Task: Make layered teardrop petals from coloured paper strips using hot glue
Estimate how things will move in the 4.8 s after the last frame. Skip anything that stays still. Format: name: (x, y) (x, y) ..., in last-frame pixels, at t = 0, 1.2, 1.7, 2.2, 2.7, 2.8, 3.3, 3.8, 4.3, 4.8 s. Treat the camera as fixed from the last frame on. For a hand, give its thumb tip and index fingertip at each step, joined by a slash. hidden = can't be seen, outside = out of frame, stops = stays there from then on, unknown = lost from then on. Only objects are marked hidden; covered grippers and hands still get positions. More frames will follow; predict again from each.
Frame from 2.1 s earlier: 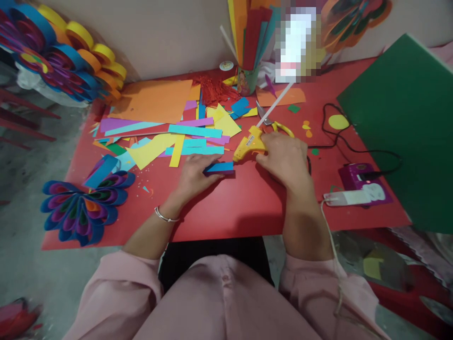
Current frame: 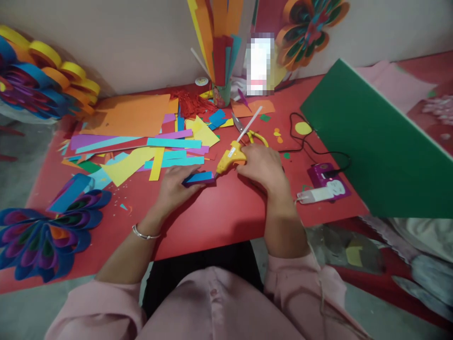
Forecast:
yellow hot glue gun: (234, 155) (256, 144) stops
blue layered paper strip petal: (200, 178) (208, 180) (210, 179) stops
left hand: (206, 182)/(203, 167) (205, 178)/(206, 172) (210, 182)/(208, 174) (213, 185)/(208, 178) (211, 182)/(208, 179) (211, 182)/(208, 178) (212, 183)/(208, 180) (211, 182)/(207, 180) (211, 182)/(207, 180) (212, 185)/(212, 181)
right hand: (240, 163)/(242, 158) (220, 183)/(214, 174) (218, 184)/(215, 176) (222, 184)/(215, 174) (218, 183)/(214, 175) (218, 183)/(214, 175) (222, 176)/(219, 176) stops

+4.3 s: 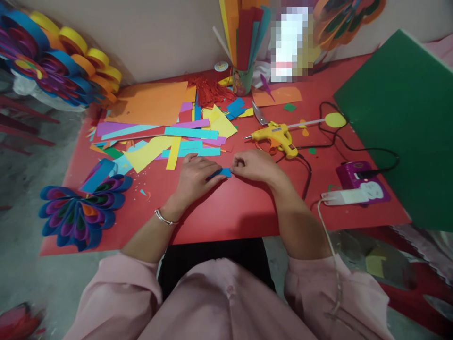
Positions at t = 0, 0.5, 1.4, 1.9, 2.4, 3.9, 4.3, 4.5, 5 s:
left hand: (226, 174)/(221, 172) (227, 177)/(226, 173) (228, 180)/(226, 179) (228, 179)/(226, 179) (227, 180)/(227, 180) (226, 178)/(228, 179) (225, 181)/(228, 180) (227, 183)/(228, 182) (227, 185)/(228, 182)

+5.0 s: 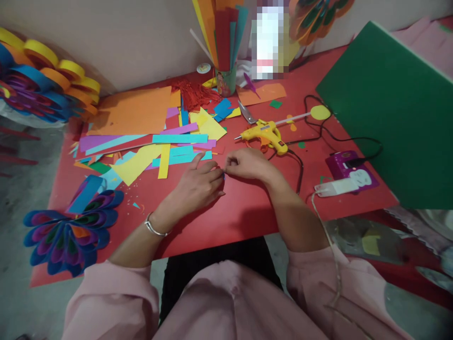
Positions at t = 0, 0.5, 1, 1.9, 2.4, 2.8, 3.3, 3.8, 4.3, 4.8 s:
right hand: (228, 167)/(228, 169) (226, 157)/(229, 164) (228, 140)/(235, 151) (227, 145)/(234, 157) (226, 145)/(232, 155) (226, 145)/(232, 155) (227, 145)/(230, 153) (228, 145)/(231, 154) (228, 171)/(235, 178) (229, 169)/(235, 179)

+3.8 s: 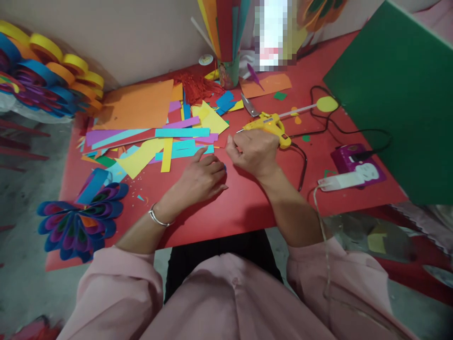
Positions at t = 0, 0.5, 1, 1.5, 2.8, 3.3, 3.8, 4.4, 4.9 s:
right hand: (230, 138)/(233, 147) (230, 165)/(237, 171) (232, 163)/(237, 173) (234, 164)/(236, 173) (234, 167)/(237, 174) stops

